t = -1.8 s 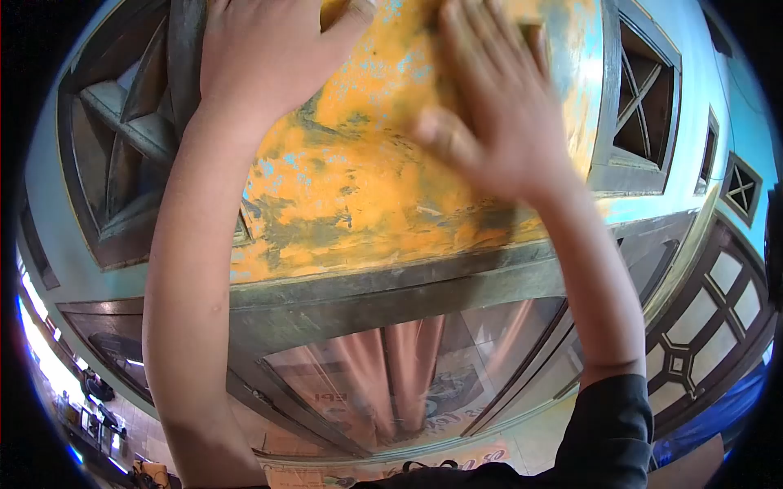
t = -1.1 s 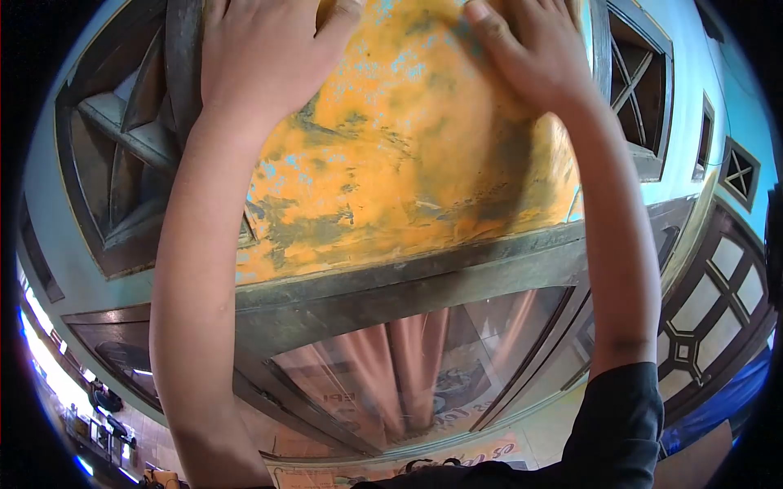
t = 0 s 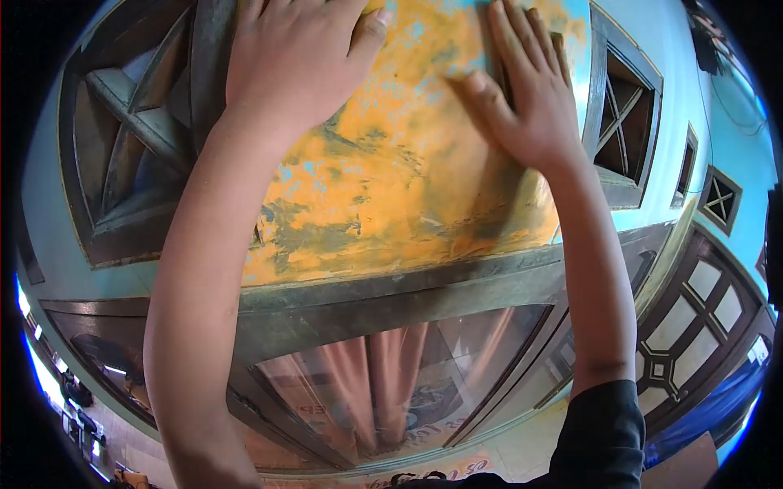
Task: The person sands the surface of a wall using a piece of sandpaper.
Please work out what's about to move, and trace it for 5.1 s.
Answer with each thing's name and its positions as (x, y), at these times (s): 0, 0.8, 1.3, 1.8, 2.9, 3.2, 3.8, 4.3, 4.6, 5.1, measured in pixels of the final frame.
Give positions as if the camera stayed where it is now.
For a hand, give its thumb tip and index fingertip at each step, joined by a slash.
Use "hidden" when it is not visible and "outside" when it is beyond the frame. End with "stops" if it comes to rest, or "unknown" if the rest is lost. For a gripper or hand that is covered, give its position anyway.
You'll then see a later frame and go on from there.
yellow-green sandpaper sheet: (526, 64) (532, 49) outside outside outside (541, 65) (429, 93) (470, 109) (431, 171) (493, 240)
left hand: (374, 5)/outside (383, 5)/outside outside outside (348, 42)/outside (336, 204)/(321, 132) (347, 231)/(328, 164) (345, 241)/(329, 177) (342, 246)/(325, 184) (344, 276)/(329, 219)
right hand: (463, 78)/(496, 3) (457, 63)/outside (395, 7)/outside outside outside (481, 78)/(513, 10) (362, 164)/(377, 62) (410, 172)/(424, 80) (378, 239)/(394, 148) (450, 294)/(459, 230)

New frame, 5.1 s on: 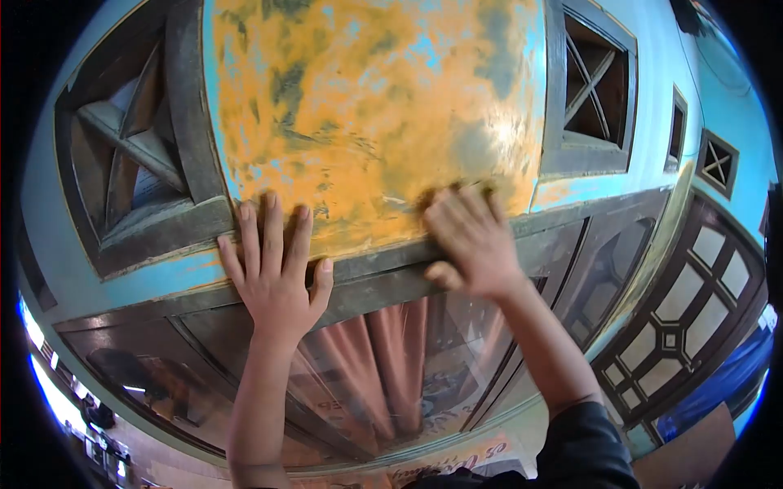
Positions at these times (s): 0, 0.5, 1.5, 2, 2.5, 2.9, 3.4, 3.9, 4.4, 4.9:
yellow-green sandpaper sheet: (462, 213) (544, 194) (600, 201) (583, 198) (602, 194) (590, 197) (573, 202) (546, 176) (521, 118) (447, 126)
left hand: (320, 258)/(301, 208) (334, 276)/(307, 229) (510, 218)/(519, 171) (514, 212)/(510, 168) unknown
right hand: (425, 269)/(427, 206) (495, 206)/(529, 161) (564, 201)/(594, 177) (549, 219)/(572, 180) (572, 204)/(594, 174) (555, 209)/(580, 176) (532, 221)/(561, 183) (498, 206)/(525, 153) (466, 162)/(486, 93) (402, 197)/(407, 117)

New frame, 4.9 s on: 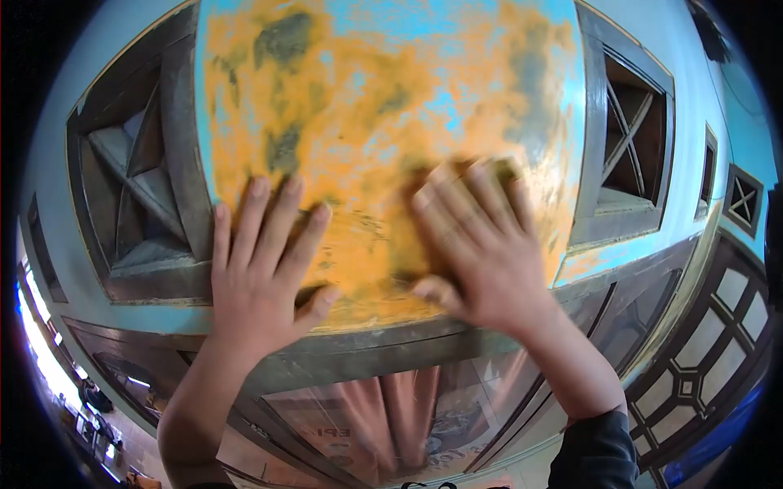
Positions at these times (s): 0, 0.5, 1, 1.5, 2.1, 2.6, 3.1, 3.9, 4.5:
yellow-green sandpaper sheet: (467, 204) (412, 173) (346, 232) (296, 219) (259, 194) (249, 237) (465, 91) (472, 153) (442, 125)
left hand: (334, 286)/(310, 207) (308, 324)/(298, 265) (293, 327)/(274, 266) (266, 331)/(245, 273) (248, 330)/(214, 270) (248, 329)/(215, 272) (250, 320)/(217, 263) (329, 168)/(308, 81) (487, 203)/(486, 104)
right hand: (411, 284)/(422, 191) (349, 260)/(375, 147) (312, 324)/(311, 224) (264, 302)/(266, 204) (255, 282)/(241, 201) (245, 323)/(226, 248) (412, 138)/(427, 50) (466, 213)/(438, 182) (475, 223)/(466, 191)

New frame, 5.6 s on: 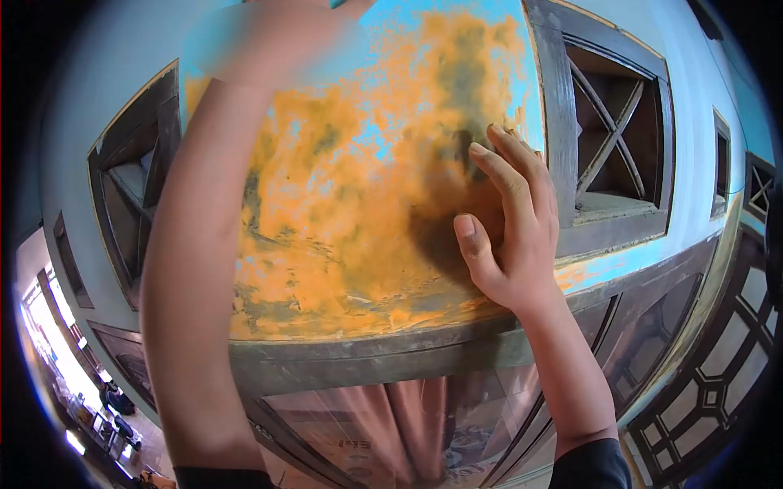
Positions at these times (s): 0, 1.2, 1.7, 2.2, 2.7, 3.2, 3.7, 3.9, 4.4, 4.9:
yellow-green sandpaper sheet: hidden (272, 303) (253, 306) (245, 280) (267, 309) (279, 322) (258, 273) (252, 268) (263, 292) (232, 262)
left hand: outside (332, 338)/(291, 287) (311, 336)/(264, 285) (312, 308)/(256, 251) (331, 339)/(279, 286) (345, 350)/(292, 297) (332, 299)/(275, 237) (326, 293)/(271, 232) (324, 319)/(282, 266) (295, 292)/(248, 236)
right hand: (463, 212)/(479, 147) (409, 334)/(437, 284) (401, 348)/(431, 296) (399, 350)/(427, 300) (408, 358)/(428, 313) (406, 361)/(426, 315) (409, 363)/(428, 316) (408, 363)/(426, 320) (411, 359)/(430, 314) (386, 323)/(399, 282)

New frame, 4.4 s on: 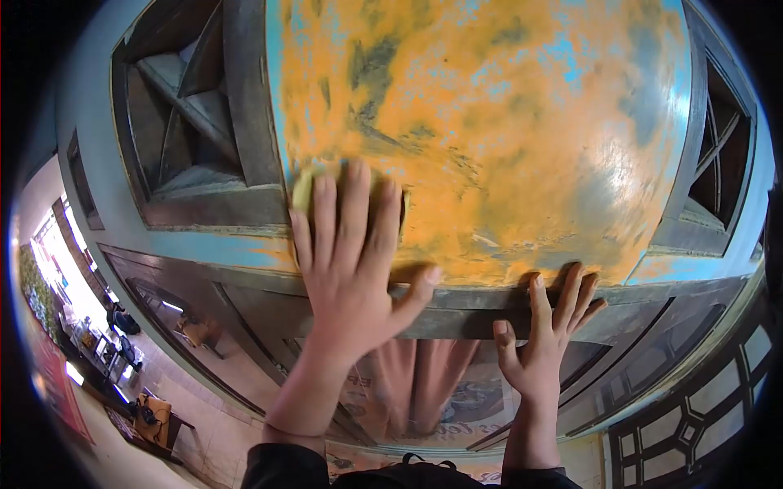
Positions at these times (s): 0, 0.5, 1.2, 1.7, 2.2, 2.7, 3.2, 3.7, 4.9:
yellow-green sandpaper sheet: (349, 214) (308, 166) (302, 124) (369, 204) (290, 161) (420, 219) (516, 286) (566, 258) (461, 273)
left hand: (427, 260)/(386, 182) (399, 220)/(341, 132) (400, 180)/(341, 83) (440, 273)/(425, 190) (392, 220)/(356, 136) (450, 270)/(476, 232) (476, 298)/(484, 300) (355, 293)/(332, 247) (350, 322)/(351, 285)
right hand: (503, 320)/(536, 273) (497, 276)/(524, 229) (502, 284)/(523, 244) unknown

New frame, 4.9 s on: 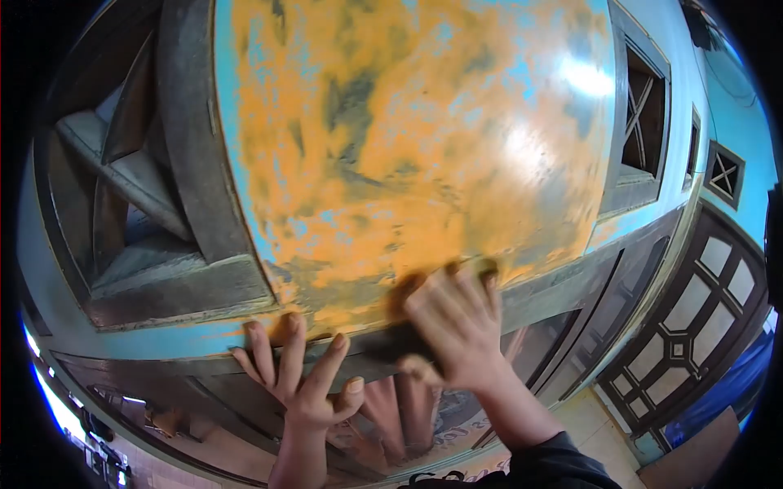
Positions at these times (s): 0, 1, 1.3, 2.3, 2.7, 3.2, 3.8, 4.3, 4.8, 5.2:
yellow-green sandpaper sheet: (449, 293) (520, 274) (542, 264) (603, 252) (603, 255) (540, 280) (486, 282) (506, 255) (416, 291) (367, 312)
left hand: (355, 375)/(340, 339) (351, 371)/(331, 332) (389, 347)/(359, 309) (469, 212)/(466, 137) (451, 237)/(458, 160) unknown
right hand: (400, 358)/(408, 299) (483, 314)/(498, 267) (512, 306)/(518, 261) (574, 275)/(592, 242) (576, 272)/(599, 239) (507, 327)/(517, 281) (464, 332)/(456, 292) (463, 308)/(463, 255) (405, 344)/(376, 309) (358, 365)/(327, 327)

